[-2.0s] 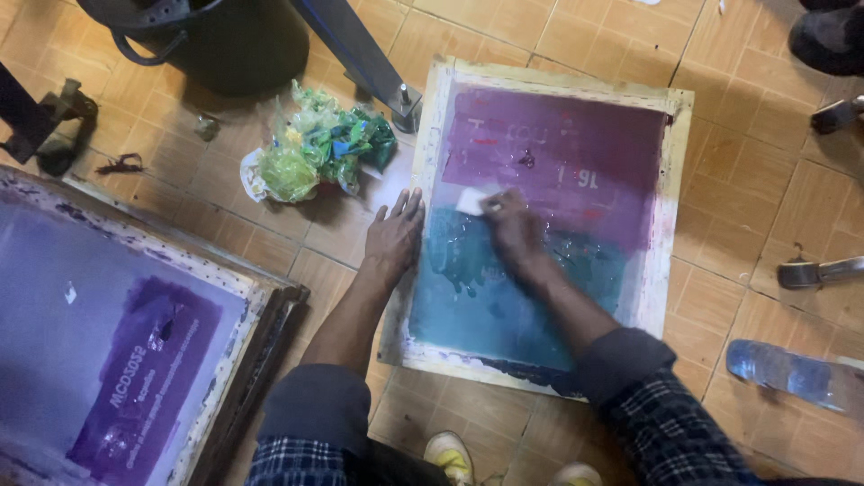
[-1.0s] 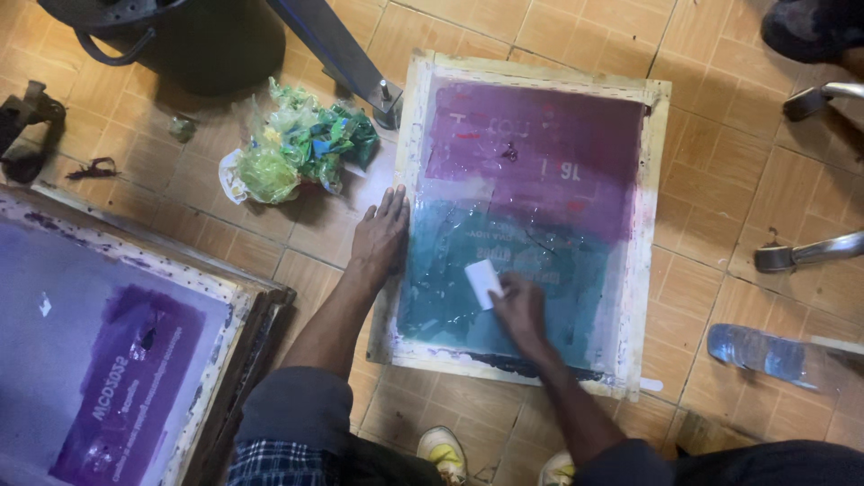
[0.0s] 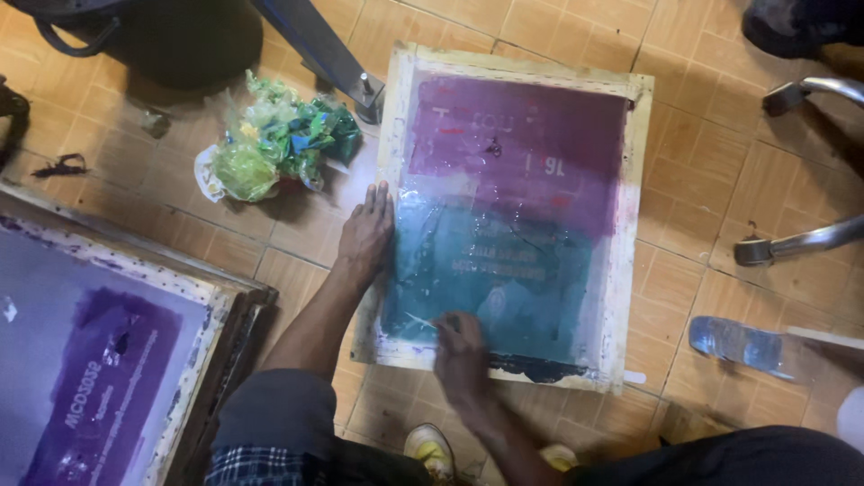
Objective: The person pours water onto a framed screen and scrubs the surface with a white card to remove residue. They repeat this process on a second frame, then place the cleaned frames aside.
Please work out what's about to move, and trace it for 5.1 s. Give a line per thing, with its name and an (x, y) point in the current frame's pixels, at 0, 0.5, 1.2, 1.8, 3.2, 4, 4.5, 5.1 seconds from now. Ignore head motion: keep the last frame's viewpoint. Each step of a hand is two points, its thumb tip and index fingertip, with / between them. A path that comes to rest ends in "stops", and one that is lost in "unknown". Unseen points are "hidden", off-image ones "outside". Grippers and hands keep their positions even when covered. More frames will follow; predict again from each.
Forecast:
white card: (421, 321) (498, 315) (438, 286) (447, 330) (542, 208) (496, 325) (579, 170) (500, 286)
right hand: (445, 329)/(430, 322) (500, 329)/(508, 325) (436, 299)/(444, 301) (448, 338)/(460, 340) (548, 235)/(544, 228) (508, 327)/(504, 325) (593, 181)/(595, 174) (523, 308)/(515, 300)

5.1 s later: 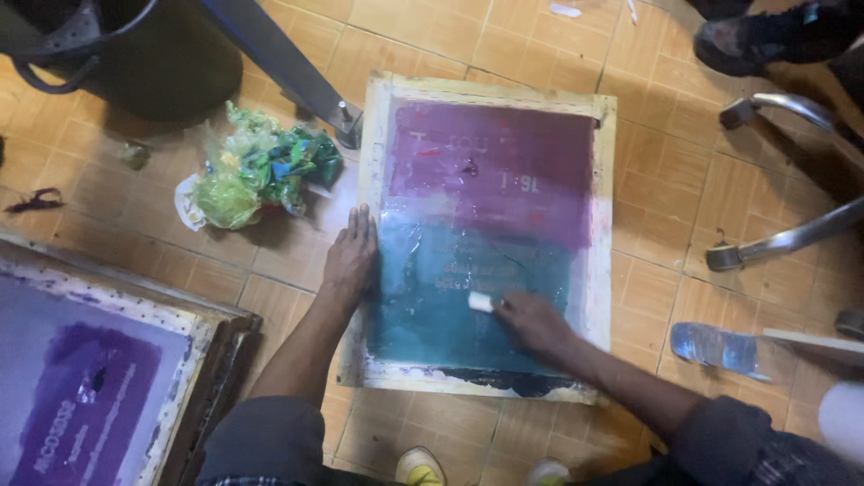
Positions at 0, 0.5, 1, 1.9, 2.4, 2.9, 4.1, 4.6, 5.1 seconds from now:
white card: (482, 302) (437, 258) (516, 133) (403, 374) (391, 281) (421, 295) (577, 110) (546, 298) (465, 366)
left hand: (365, 245)/(372, 219) (368, 250)/(374, 221) (367, 256)/(372, 222) (366, 271)/(377, 221) (363, 269)/(376, 224) (362, 287)/(375, 221) (359, 256)/(377, 218) (362, 301)/(373, 223) (350, 297)/(368, 225)
right hand: (505, 323)/(498, 316) (456, 253)/(449, 259) (523, 149)/(522, 150) (420, 381)/(414, 370) (408, 284)/(407, 287) (433, 291)/(436, 294) (585, 135)/(583, 119) (568, 315)/(562, 309) (478, 378)/(484, 383)

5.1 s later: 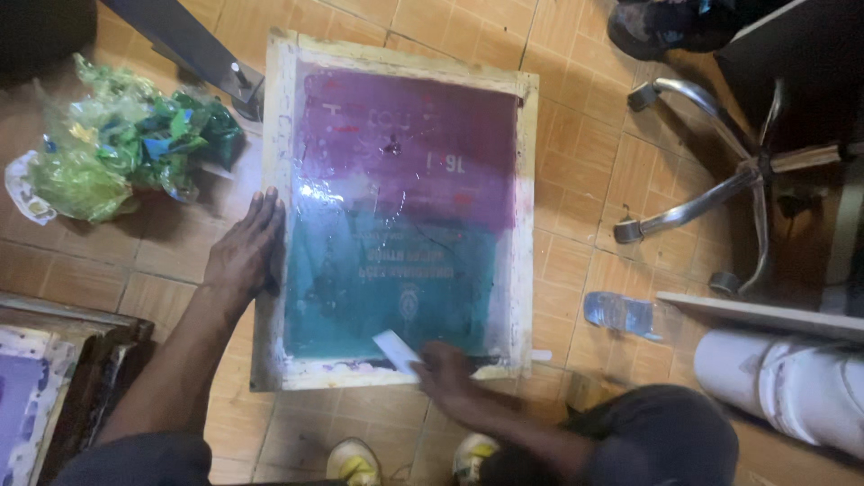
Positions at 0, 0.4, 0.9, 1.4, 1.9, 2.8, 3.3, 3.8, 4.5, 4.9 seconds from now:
white card: (397, 351) (448, 339) (505, 174) (414, 252) (365, 312) (340, 244) (317, 197) (421, 91) (393, 150) (332, 316)
left hand: (265, 288)/(280, 206) (267, 263)/(283, 205) (273, 253)/(288, 207) (276, 250)/(286, 207) (269, 263)/(286, 206) (276, 250)/(285, 201) (275, 249)/(284, 203) (271, 259)/(282, 204) (273, 253)/(285, 205) (280, 254)/(286, 203)
right hand: (411, 363)/(418, 366) (466, 337)/(463, 338) (520, 182)/(524, 181) (420, 277)/(416, 279) (377, 327)/(380, 313) (360, 262)/(351, 262) (337, 198)/(341, 208) (426, 104)/(432, 98) (406, 172)/(404, 171) (358, 334)/(335, 322)

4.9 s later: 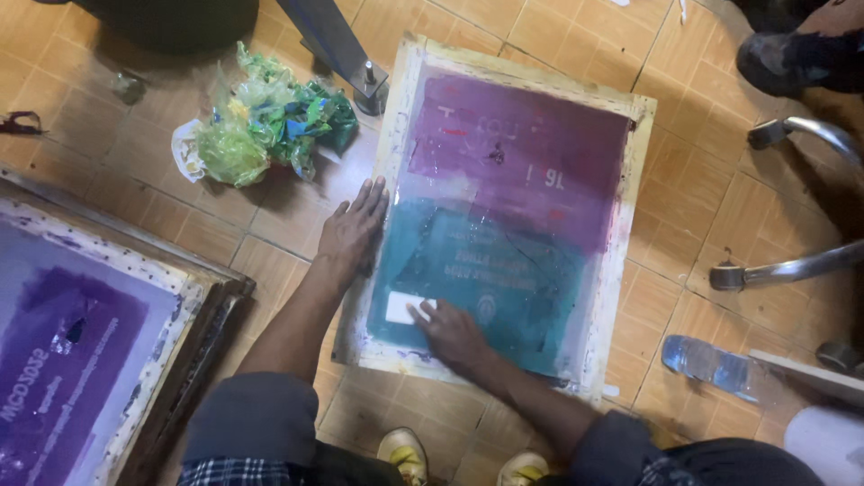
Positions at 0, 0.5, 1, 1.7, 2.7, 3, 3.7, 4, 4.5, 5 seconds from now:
white card: (406, 308) (410, 325) (583, 237) (478, 307) (524, 326) (585, 279) (523, 351) (541, 330) (501, 360) (388, 260)
left hand: (377, 241)/(391, 195) (400, 259)/(410, 227) (504, 395)/(521, 345) (483, 337)/(479, 335) (477, 348)/(489, 330) (481, 343)/(495, 325) (485, 371)/(489, 349) (480, 364)/(481, 350) (487, 316)/(488, 309) (464, 274)/(462, 263)
right hand: (428, 329)/(409, 314) (414, 347)/(422, 340) (592, 257)/(593, 248) (493, 328)/(476, 326) (522, 346)/(529, 344) (596, 296)/(593, 295) (545, 368)/(547, 371) (564, 357)/(564, 350) (521, 370)/(516, 369) (452, 273)/(448, 246)

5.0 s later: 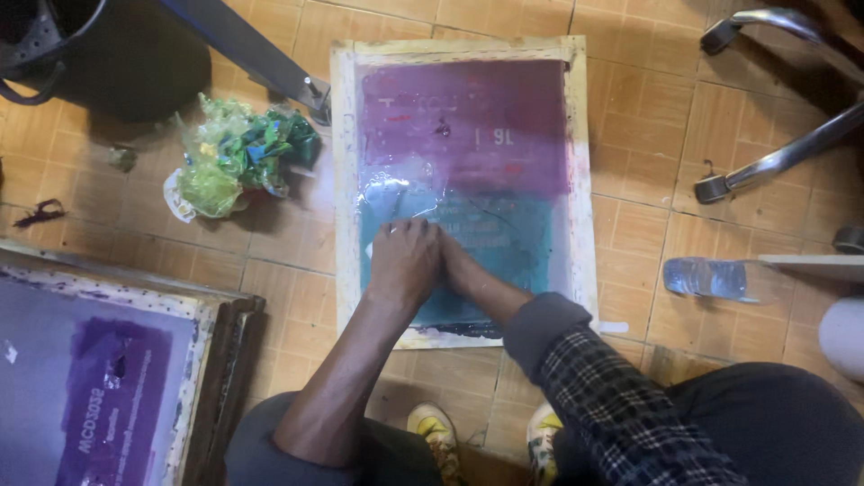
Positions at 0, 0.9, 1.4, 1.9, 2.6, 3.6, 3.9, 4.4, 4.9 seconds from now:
white card: (370, 251) (506, 324) (528, 197) (529, 169) (463, 242) (641, 268) (631, 273) (632, 291) (632, 291)
left hand: (432, 245)/(431, 236) (468, 289)/(469, 290) (480, 331)/(468, 322) (476, 334)/(467, 322) (477, 305)/(474, 305) (642, 289)/(628, 255) (643, 298)/(622, 263) (633, 252)/(619, 225) (520, 221)/(511, 185)
right hand: (431, 249)/(421, 226) (516, 307)/(511, 317) (547, 196)/(543, 197) (537, 174)/(544, 186) (478, 254)/(482, 250) (640, 291)/(637, 280) (644, 288)/(632, 295) (627, 248)/(622, 229) (517, 199)/(506, 186)

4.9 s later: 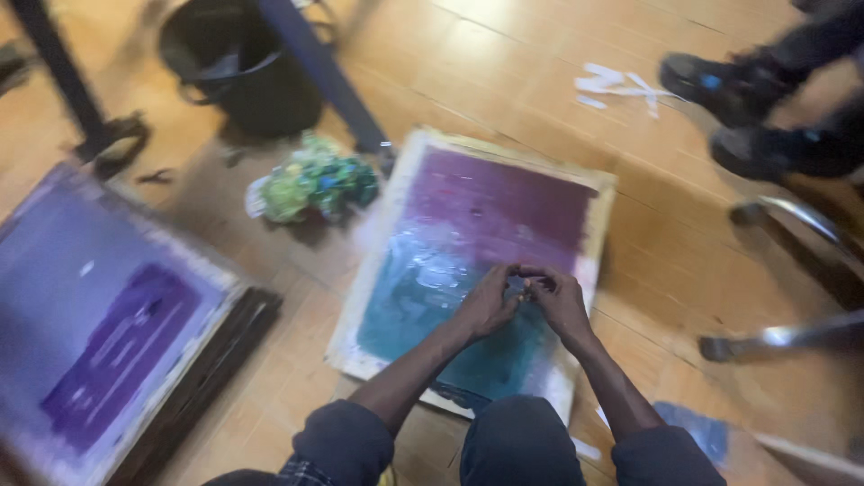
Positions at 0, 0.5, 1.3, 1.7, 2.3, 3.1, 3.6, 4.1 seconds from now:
lavender screen frame with purple text band: (88, 321) (88, 321) (88, 321) (102, 319) (101, 311) (392, 245) (477, 277) (480, 275)
left hand: (518, 301)/(520, 269) (351, 290)/(353, 262) (70, 397)/(29, 398) (95, 426)/(68, 444) (66, 432)/(37, 447) (277, 307)/(254, 282) (368, 306)/(348, 278) (373, 294)/(356, 290)
right hand: (521, 281)/(515, 268) (369, 270)/(358, 260) (174, 310)/(162, 304) (204, 263)/(209, 232) (231, 278)/(245, 238) (507, 333)/(537, 318) (571, 371)/(596, 365) (562, 352)/(589, 366)

